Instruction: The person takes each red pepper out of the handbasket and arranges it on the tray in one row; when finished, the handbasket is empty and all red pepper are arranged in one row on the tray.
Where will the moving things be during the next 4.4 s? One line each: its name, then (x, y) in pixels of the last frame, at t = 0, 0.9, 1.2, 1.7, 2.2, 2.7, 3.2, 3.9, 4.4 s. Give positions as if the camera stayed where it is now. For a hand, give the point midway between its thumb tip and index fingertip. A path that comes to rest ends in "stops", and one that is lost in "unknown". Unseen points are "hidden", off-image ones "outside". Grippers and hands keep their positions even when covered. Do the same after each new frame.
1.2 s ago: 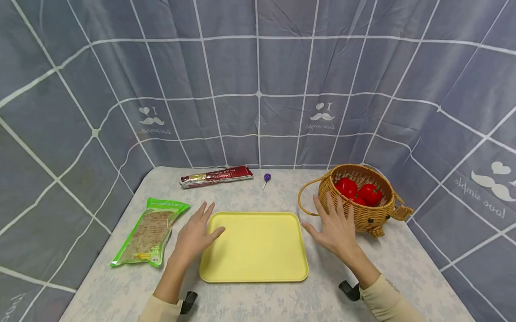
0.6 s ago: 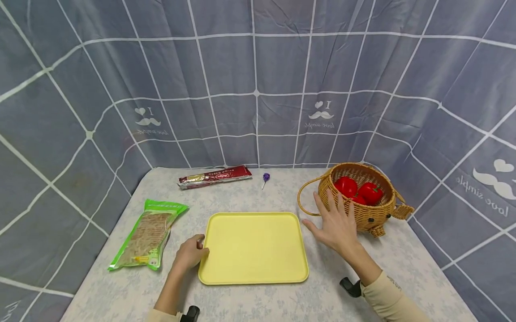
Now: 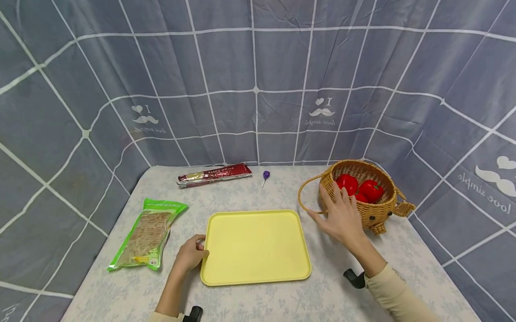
red bell pepper: hidden hidden hidden hidden (366, 192) (355, 184) (350, 174) (322, 170) (289, 174)
right hand: (314, 198) (359, 192) (356, 195) (357, 198) (358, 195) (354, 179) (353, 166) (327, 162) (294, 167)

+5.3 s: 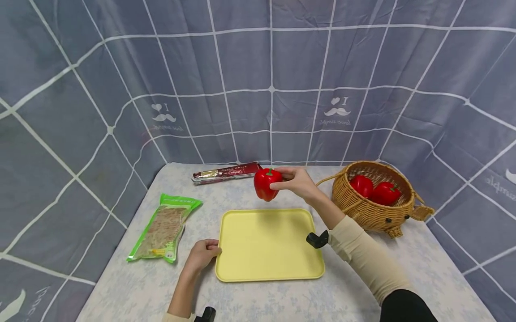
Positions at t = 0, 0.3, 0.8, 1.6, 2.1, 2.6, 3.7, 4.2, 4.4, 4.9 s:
red bell pepper: (267, 184) (260, 188) (237, 207) (233, 212) stops
right hand: (270, 178) (261, 182) (237, 205) (232, 211) (232, 210) (239, 200) (318, 173) (352, 175) (356, 186) (354, 188)

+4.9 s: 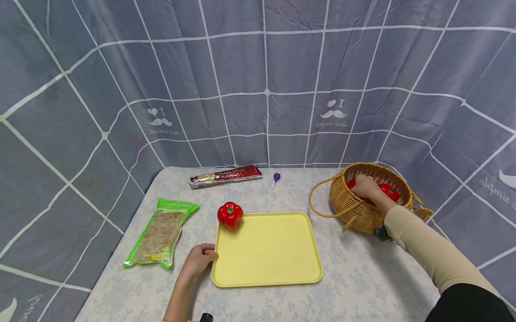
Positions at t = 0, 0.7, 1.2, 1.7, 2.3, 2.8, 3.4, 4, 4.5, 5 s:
red bell pepper: hidden hidden (357, 186) (358, 181) (360, 174) (360, 173) (359, 171) (346, 167) (316, 173) (294, 182)
right hand: (351, 190) (353, 192) (353, 184) (363, 178) (364, 170) (364, 169) (364, 166) (350, 162) (322, 168) (300, 178)

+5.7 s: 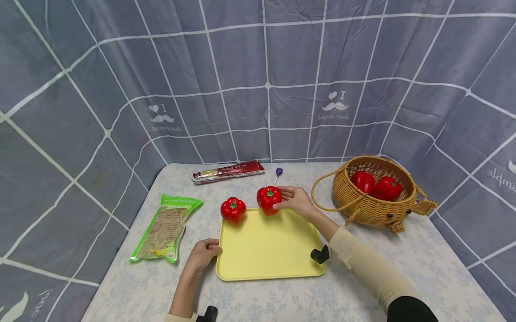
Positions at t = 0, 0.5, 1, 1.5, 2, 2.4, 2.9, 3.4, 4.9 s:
red bell pepper: (269, 200) (258, 207) stops
right hand: (273, 196) (260, 204) (257, 205) (257, 204) (274, 191) (308, 167) (341, 160) (352, 164) (359, 183)

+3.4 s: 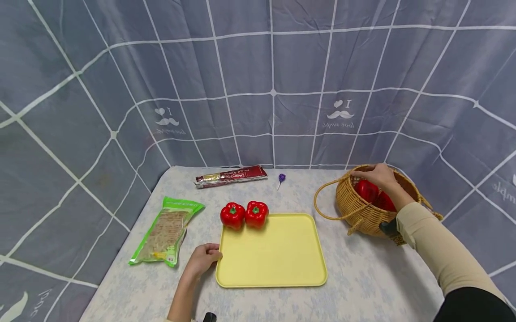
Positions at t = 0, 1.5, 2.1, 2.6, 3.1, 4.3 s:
right hand: (356, 173) (363, 192) (361, 194) (360, 194) (362, 193) (369, 184)

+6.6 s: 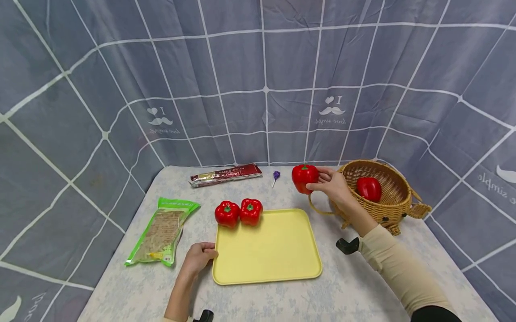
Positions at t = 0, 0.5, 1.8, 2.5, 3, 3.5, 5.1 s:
red bell pepper: (306, 179) (284, 197) (272, 213) stops
right hand: (310, 177) (288, 197) (276, 214) (282, 209) (303, 189) (331, 172) (368, 187)

